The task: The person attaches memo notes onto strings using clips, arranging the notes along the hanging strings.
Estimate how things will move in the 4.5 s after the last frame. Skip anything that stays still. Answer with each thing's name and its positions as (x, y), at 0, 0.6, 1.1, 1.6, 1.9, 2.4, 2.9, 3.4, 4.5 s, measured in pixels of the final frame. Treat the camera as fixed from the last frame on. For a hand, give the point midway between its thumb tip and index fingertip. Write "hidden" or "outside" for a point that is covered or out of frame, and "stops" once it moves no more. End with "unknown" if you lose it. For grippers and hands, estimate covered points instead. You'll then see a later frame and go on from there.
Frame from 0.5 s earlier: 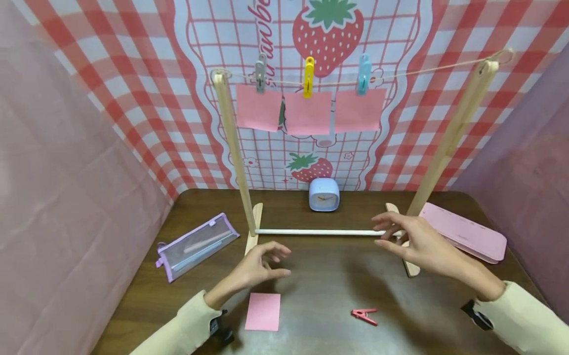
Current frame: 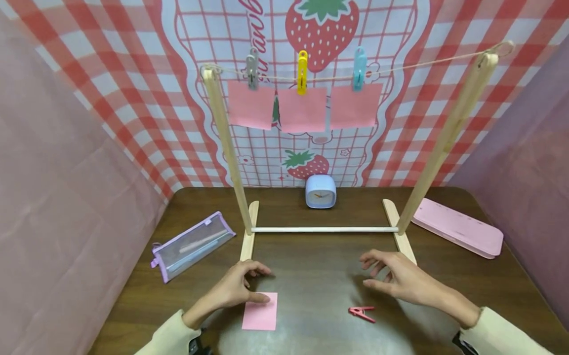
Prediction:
pink memo note: (260, 312) (260, 312) (262, 307) (266, 301) (267, 298) (268, 288) (272, 279) (286, 253) (321, 211)
red clothespin clip: (361, 313) (361, 313) (361, 312) (360, 306) (360, 303) (360, 298) (361, 286) (368, 270) (388, 204)
left hand: (269, 286) (267, 303) (262, 307) (268, 300) (271, 295) (268, 295) (275, 287) (282, 263) (314, 219)
right hand: (360, 272) (361, 310) (369, 316) (367, 309) (366, 304) (364, 298) (365, 287) (367, 269) (389, 205)

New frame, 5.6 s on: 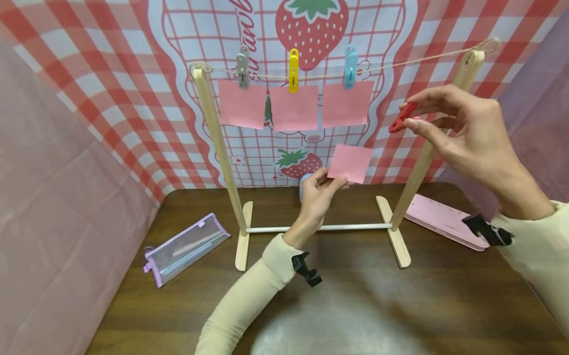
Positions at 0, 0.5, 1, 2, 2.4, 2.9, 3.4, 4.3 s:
pink memo note: (349, 164) (372, 146) (389, 125) (405, 104) (405, 101) (407, 99) stops
red clothespin clip: (403, 117) (416, 80) (431, 44) (419, 62) (416, 64) (416, 61) stops
left hand: (344, 174) (364, 156) (382, 139) (395, 122) (397, 119) (398, 119) (392, 123) (366, 173)
right hand: (408, 117) (421, 72) (436, 24) (418, 40) (415, 44) (414, 45) (422, 33) (417, 117)

